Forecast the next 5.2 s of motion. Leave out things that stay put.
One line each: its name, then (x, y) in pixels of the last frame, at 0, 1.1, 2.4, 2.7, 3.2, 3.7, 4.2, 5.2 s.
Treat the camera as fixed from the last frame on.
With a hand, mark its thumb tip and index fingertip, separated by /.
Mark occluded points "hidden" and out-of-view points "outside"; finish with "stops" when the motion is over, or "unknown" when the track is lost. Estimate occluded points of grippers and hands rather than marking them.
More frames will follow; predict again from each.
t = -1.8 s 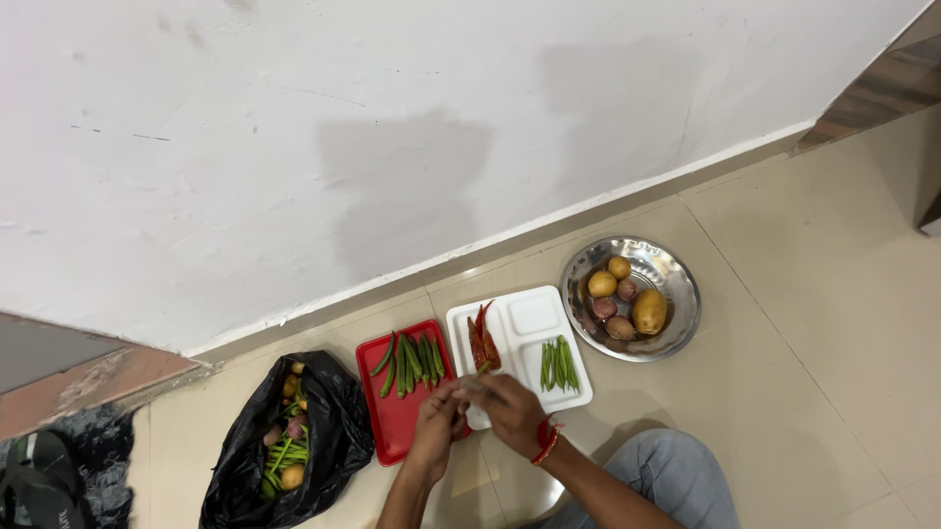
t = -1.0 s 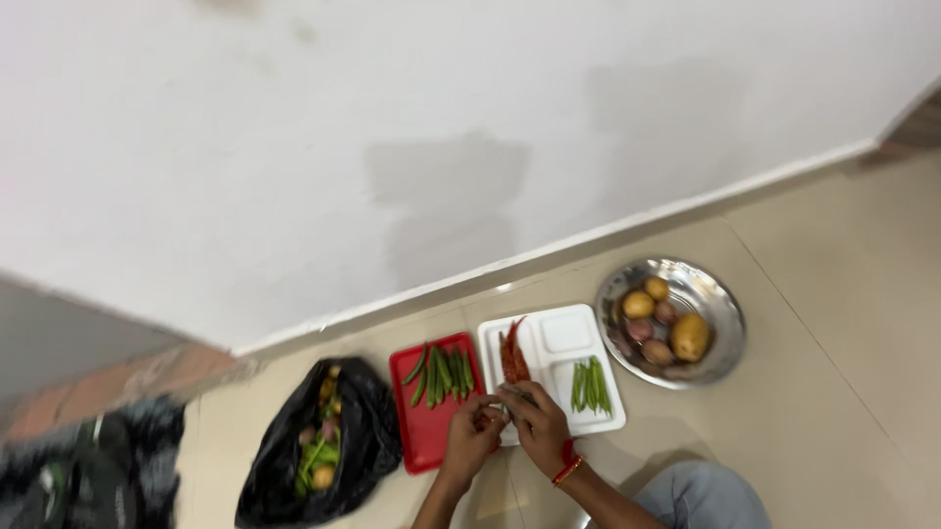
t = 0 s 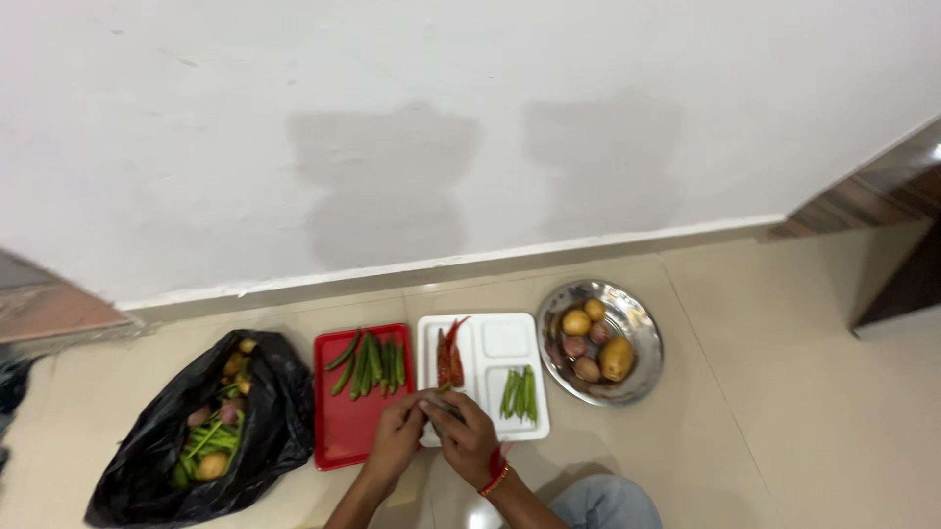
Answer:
grey wiping cloth: (438, 407) (561, 355) (488, 388) (491, 384) (502, 378) (497, 381) (477, 392) (453, 398)
green chili: hidden hidden hidden hidden hidden hidden (398, 378) (433, 401)
left hand: (425, 407)/(441, 399) (296, 390)/(298, 387) (224, 410)/(222, 399) (247, 405)/(240, 400) (256, 400)/(248, 389) (229, 379)/(225, 368) (382, 390)/(384, 383) (424, 409)/(438, 398)
right hand: (449, 416)/(431, 397) (572, 340)/(568, 326) (493, 371)/(482, 362) (498, 367)/(486, 357) (509, 361)/(496, 350) (507, 363)/(494, 351) (477, 395)/(472, 370) (451, 413)/(433, 387)

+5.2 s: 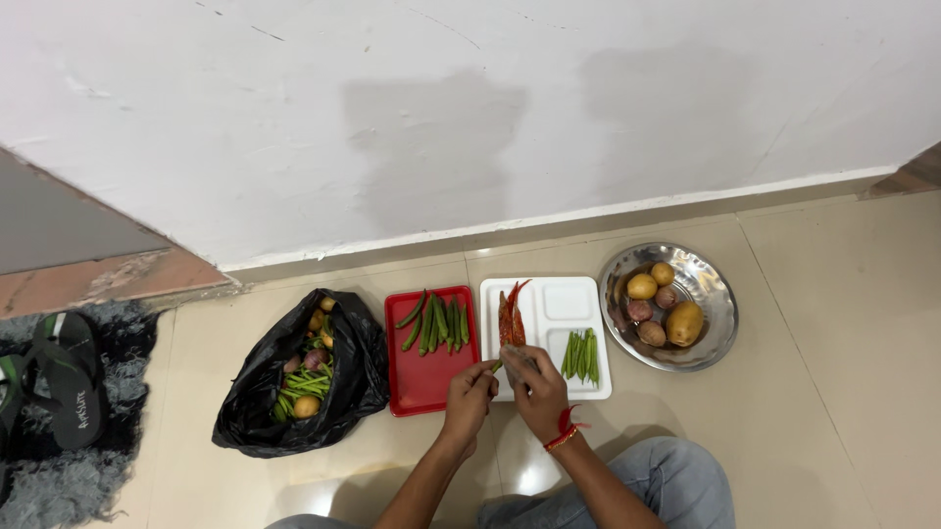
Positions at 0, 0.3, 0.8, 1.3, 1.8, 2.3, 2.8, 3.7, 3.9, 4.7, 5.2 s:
grey wiping cloth: (516, 364) (518, 363) (509, 377) (520, 361) (505, 376) (518, 368) (521, 367) (644, 323) (575, 371) (574, 350) (615, 306)
left hand: (487, 375)/(501, 364) (487, 372)/(501, 362) (490, 371)/(505, 360) (490, 367)/(502, 356) (491, 370)/(507, 357) (492, 373)/(506, 362) (497, 376)/(508, 356) (531, 368)/(529, 360) (386, 375)/(386, 363) (291, 395)/(289, 365) (299, 393)/(296, 384)
right hand: (515, 378)/(497, 353) (521, 374)/(500, 352) (524, 382)/(501, 360) (524, 375)/(505, 352) (522, 379)/(500, 361) (522, 379)/(504, 358) (528, 378)/(508, 357) (663, 314)/(657, 300) (578, 367)/(564, 353) (574, 348)/(567, 330) (597, 323)/(604, 295)

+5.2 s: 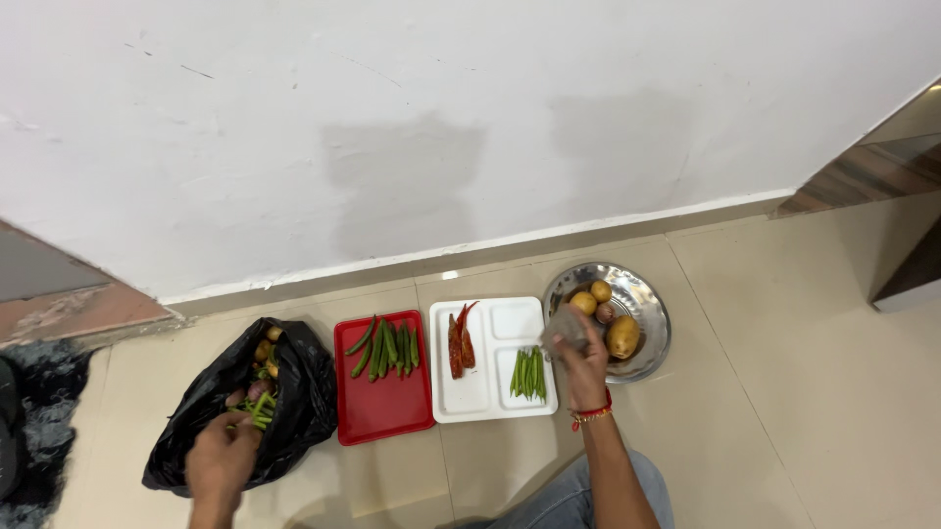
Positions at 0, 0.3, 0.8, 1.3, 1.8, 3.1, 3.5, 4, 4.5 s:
grey wiping cloth: (566, 329) (526, 374) (456, 397) (468, 395) (579, 339) (457, 390) (474, 380) (457, 392) (465, 381)
green chili: hidden (429, 382) (459, 377) (456, 375) (447, 376) (460, 374) (455, 380) (459, 373) (448, 381)
left hand: (251, 422)/(249, 413) (411, 399)/(421, 388) (442, 392)/(455, 386) (440, 386)/(451, 385) (436, 390)/(447, 382) (443, 390)/(459, 380) stops
right hand: (549, 346)/(555, 319) (520, 382)/(511, 356) (474, 411)/(448, 384) (479, 403)/(469, 369) (580, 336)/(581, 318) (461, 398)/(443, 377) (479, 391)/(460, 369) (471, 400)/(450, 377) (472, 391)/(452, 367)

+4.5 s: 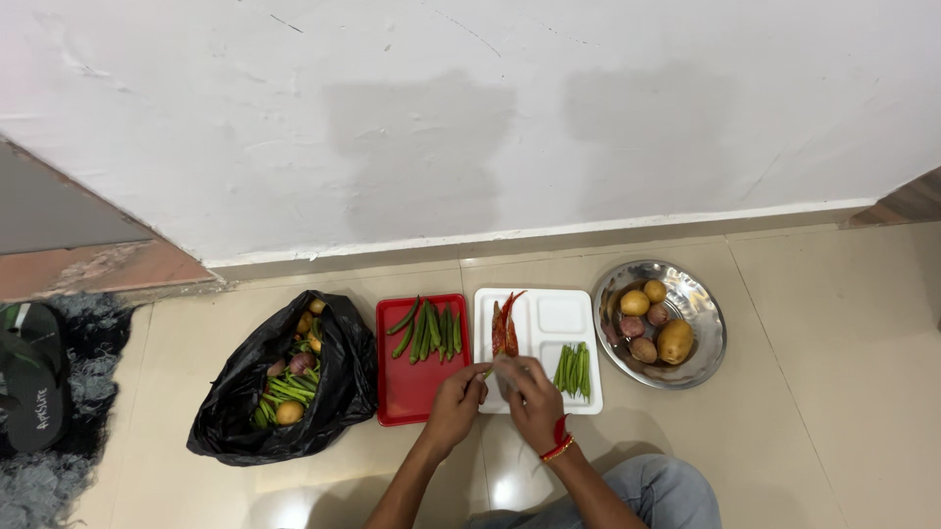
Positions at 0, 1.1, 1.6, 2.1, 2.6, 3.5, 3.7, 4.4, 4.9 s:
grey wiping cloth: (507, 375) (499, 390) (493, 389) (506, 380) (493, 388) (491, 388) (507, 378) (501, 386) (500, 383)

